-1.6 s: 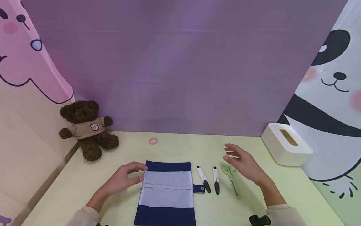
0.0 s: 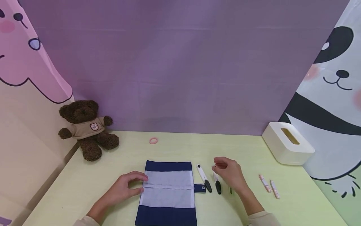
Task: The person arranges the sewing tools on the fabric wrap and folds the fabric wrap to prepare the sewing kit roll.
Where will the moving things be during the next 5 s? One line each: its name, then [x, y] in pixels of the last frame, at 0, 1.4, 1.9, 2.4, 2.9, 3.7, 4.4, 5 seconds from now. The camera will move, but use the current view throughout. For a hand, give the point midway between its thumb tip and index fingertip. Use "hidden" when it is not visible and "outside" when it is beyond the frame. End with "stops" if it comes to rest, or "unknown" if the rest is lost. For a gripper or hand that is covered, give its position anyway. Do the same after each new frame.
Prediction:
white thread snips with black cap: [204, 178] [206, 179] [207, 174] [197, 166] [172, 164] [154, 169] [151, 177] [151, 184]
right hand: [219, 162] [205, 165] [209, 160] [202, 152] [180, 150] [163, 155] [159, 163] [159, 169]

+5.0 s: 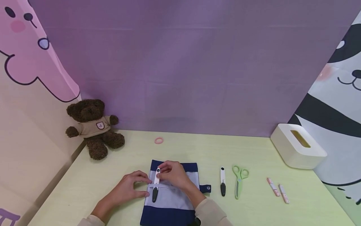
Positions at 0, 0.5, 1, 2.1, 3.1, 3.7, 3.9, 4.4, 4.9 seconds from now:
white thread snips with black cap: [156, 185] [156, 189] [155, 191] stops
right hand: [165, 170] [164, 174] [164, 176] [167, 173] [227, 160] [243, 158] [247, 160] [250, 166] [249, 168]

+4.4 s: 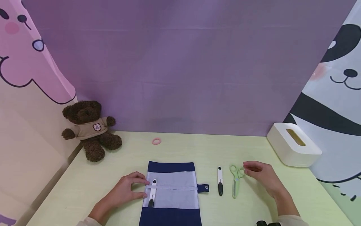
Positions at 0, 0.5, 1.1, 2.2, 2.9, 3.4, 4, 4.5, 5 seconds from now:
light green scissors: [236, 180] [236, 180] [235, 180] [236, 181] [220, 167] [188, 163] [171, 164] [167, 165] [166, 172]
right hand: [247, 165] [246, 167] [245, 165] [243, 163] [230, 150] [202, 147] [184, 148] [180, 150] [179, 155]

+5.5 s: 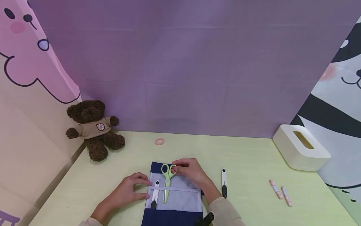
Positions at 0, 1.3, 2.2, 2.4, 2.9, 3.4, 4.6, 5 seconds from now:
light green scissors: [168, 180] [166, 188] [166, 190] stops
right hand: [180, 164] [179, 174] [178, 176] [178, 177] [178, 178] [178, 177] [215, 163] [232, 165]

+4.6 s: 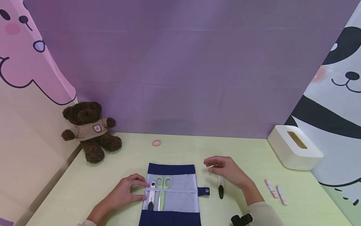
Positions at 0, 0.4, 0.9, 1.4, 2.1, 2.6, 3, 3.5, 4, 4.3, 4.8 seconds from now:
white thread snips with black cap: [221, 185] [221, 185] [221, 185] [221, 183] [218, 183] [229, 180] [227, 179] [216, 172] [192, 169] [181, 171] [177, 173]
right hand: [212, 164] [229, 166] [227, 167] [224, 168] [222, 169] [226, 166] [226, 163] [220, 157] [197, 153] [188, 156] [184, 159]

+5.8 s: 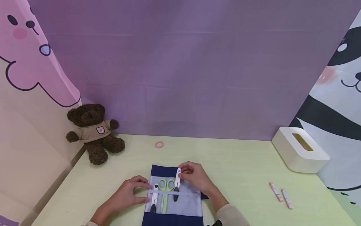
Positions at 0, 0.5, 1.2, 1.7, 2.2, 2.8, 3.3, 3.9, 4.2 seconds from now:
white thread snips with black cap: [177, 185] [176, 189] [176, 194] [176, 197] [175, 198] stops
right hand: [185, 170] [184, 173] [184, 178] [184, 180] [184, 183] [183, 183] [183, 184] [192, 176] [226, 169]

